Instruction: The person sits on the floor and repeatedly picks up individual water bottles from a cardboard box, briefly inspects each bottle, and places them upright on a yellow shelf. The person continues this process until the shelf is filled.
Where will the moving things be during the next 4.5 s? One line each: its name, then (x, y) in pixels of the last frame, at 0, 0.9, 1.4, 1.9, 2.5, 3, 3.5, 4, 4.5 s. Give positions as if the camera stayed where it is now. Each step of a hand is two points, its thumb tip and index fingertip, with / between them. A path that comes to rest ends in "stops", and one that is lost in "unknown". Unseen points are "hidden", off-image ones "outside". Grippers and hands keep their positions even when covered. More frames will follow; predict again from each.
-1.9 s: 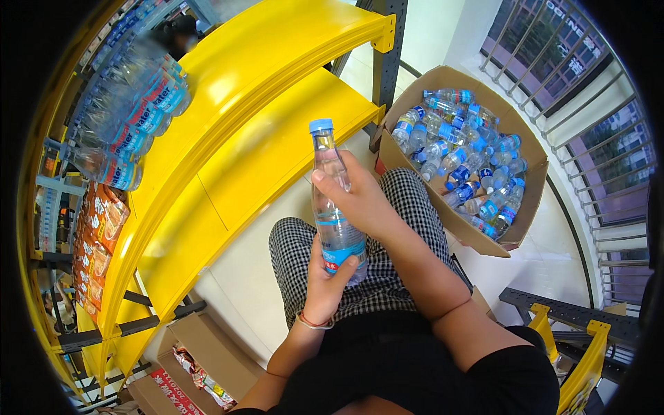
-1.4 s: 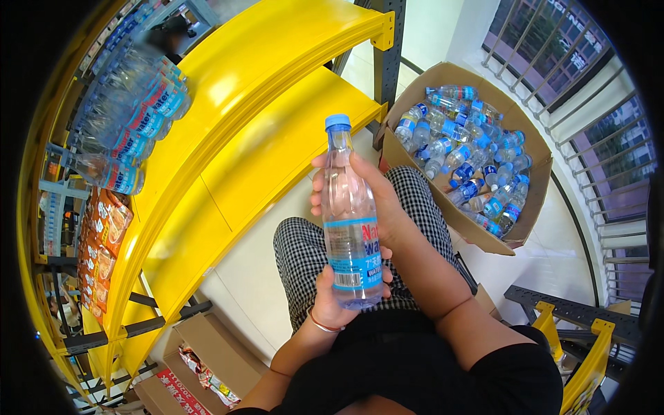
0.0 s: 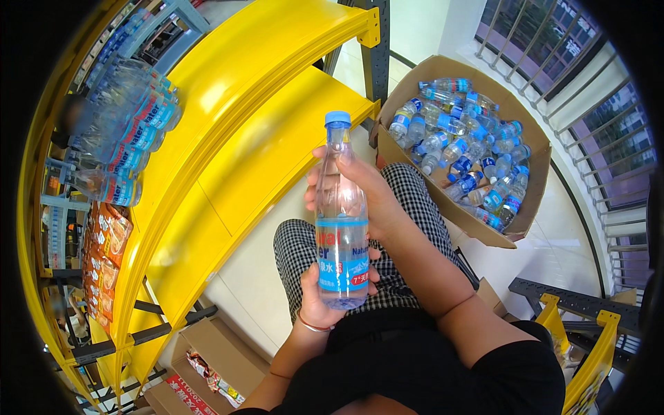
clear Natural Water bottle with blue cap: (341, 214) (335, 211) (336, 212) (337, 195) (183, 169) (125, 156) (129, 155) (120, 158) (119, 156)
left hand: (307, 261)/(360, 237) (304, 273)/(358, 236) (298, 258)/(365, 239) (310, 243)/(340, 226) (198, 228)/(222, 188) (152, 184)/(149, 166) (148, 189)/(139, 177) (146, 194)/(130, 185) (151, 194)/(131, 182)
right hand: (344, 155)/(318, 154) (352, 147)/(311, 154) (349, 151)/(314, 160) (329, 142)/(318, 151) (202, 235)/(204, 152) (150, 199)/(139, 141) (154, 195)/(146, 154) (149, 185)/(143, 151) (148, 183)/(146, 151)

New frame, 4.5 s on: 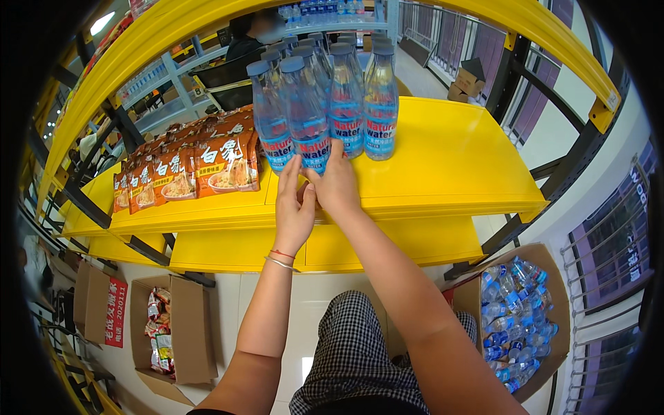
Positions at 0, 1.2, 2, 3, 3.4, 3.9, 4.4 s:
clear Natural Water bottle with blue cap: hidden hidden hidden (535, 313) (530, 310) (487, 333) (439, 363)
left hand: (309, 186)/(301, 156) (297, 180)/(298, 174) (458, 304)/(460, 306) (525, 322)/(532, 310) (511, 329)/(515, 311) (465, 362)/(462, 353) (399, 382)/(447, 381)
right hand: (309, 171)/(332, 145) (390, 266)/(399, 250) (476, 349)/(473, 352) (529, 315)/(536, 308) (546, 302)/(546, 302) (522, 283)/(506, 283) (473, 314)/(448, 295)

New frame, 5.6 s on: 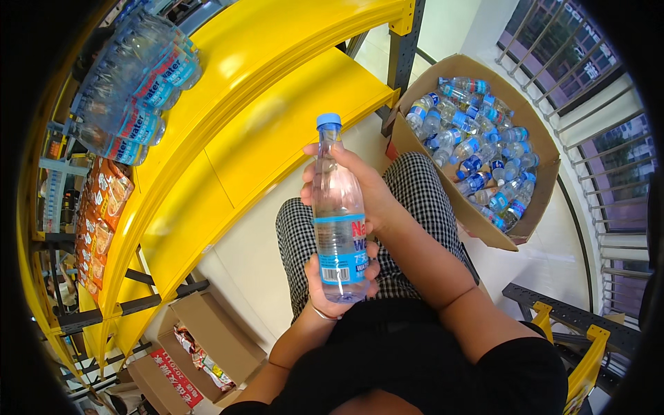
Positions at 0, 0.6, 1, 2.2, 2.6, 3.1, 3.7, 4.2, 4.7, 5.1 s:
clear Natural Water bottle with blue cap: (338, 211) (352, 195) (347, 195) (337, 192) (258, 156) (156, 101) (160, 95) (154, 89) stops
left hand: (302, 254)/(366, 229) (335, 240)/(350, 219) (336, 245)/(351, 219) (326, 238)/(340, 221) (268, 208)/(269, 180) (165, 140)/(167, 120) (178, 124)/(163, 115) (172, 132)/(156, 121) stops
right hand: (338, 145)/(310, 154) (341, 136)/(333, 139) (341, 138)/(326, 138) (330, 144)/(314, 137) (255, 165)/(259, 130) (181, 151)/(180, 102) (188, 128)/(185, 90) (183, 117)/(180, 87) (181, 117)/(185, 94) (178, 116)/(186, 93)

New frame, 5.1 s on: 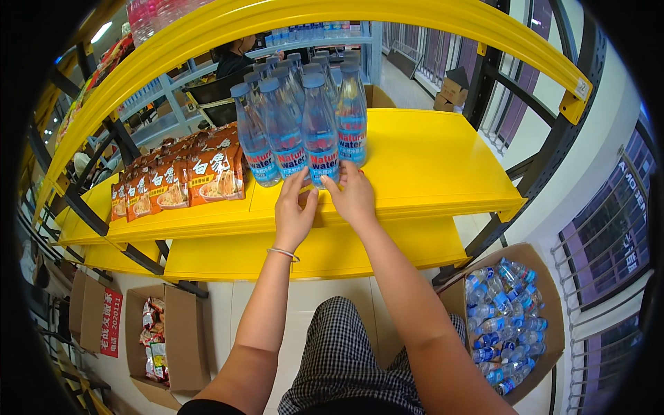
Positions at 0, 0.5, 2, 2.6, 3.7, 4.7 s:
clear Natural Water bottle with blue cap: hidden hidden (535, 325) (535, 325) (534, 298) (451, 370)
left hand: (315, 191)/(308, 169) (315, 191)/(309, 167) (366, 254)/(368, 252) (475, 316)/(477, 315) (498, 322)/(502, 306) (409, 398)/(423, 393)
right hand: (324, 179)/(340, 165) (324, 179)/(341, 164) (457, 318)/(462, 311) (493, 344)/(499, 339) (539, 287)/(537, 290) (456, 313)/(433, 314)

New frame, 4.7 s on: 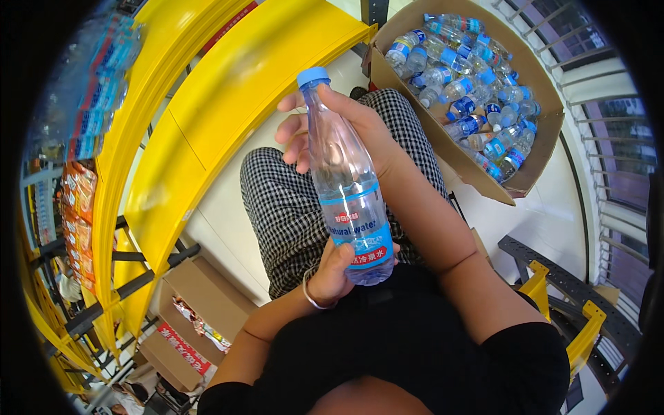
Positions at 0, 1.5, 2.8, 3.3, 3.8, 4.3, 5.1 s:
clear Natural Water bottle with blue cap: (347, 182) (314, 181) (311, 172) (329, 156) (321, 158) (317, 167) (322, 167)
left hand: (340, 243)/(379, 217) (301, 233)/(371, 205) (286, 223)/(362, 202) (320, 202)/(343, 179) (340, 211)/(346, 183) (302, 231)/(371, 207) (302, 224)/(371, 204)
right hand: (325, 84)/(285, 108) (309, 93)/(273, 111) (320, 86)/(274, 100) (312, 89)/(303, 96) (300, 100)/(299, 95) (328, 83)/(276, 93) (330, 85)/(282, 96)

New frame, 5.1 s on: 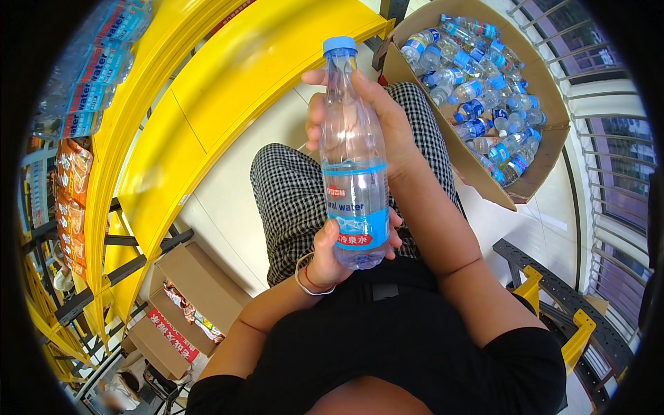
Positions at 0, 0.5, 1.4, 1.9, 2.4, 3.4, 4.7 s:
clear Natural Water bottle with blue cap: (354, 160) (358, 157) (363, 140) (347, 147) (337, 141) (115, 14) (98, 28)
left hand: (320, 218)/(389, 201) (329, 211)/(384, 190) (370, 212)/(353, 172) (310, 218)/(366, 183) (308, 218)/(366, 179) (167, 35)/(139, 30) (153, 50)/(122, 44)
right hand: (360, 75)/(307, 81) (361, 73)/(310, 81) (361, 69)/(346, 71) (351, 73)/(328, 70) (332, 72)/(316, 65) unknown

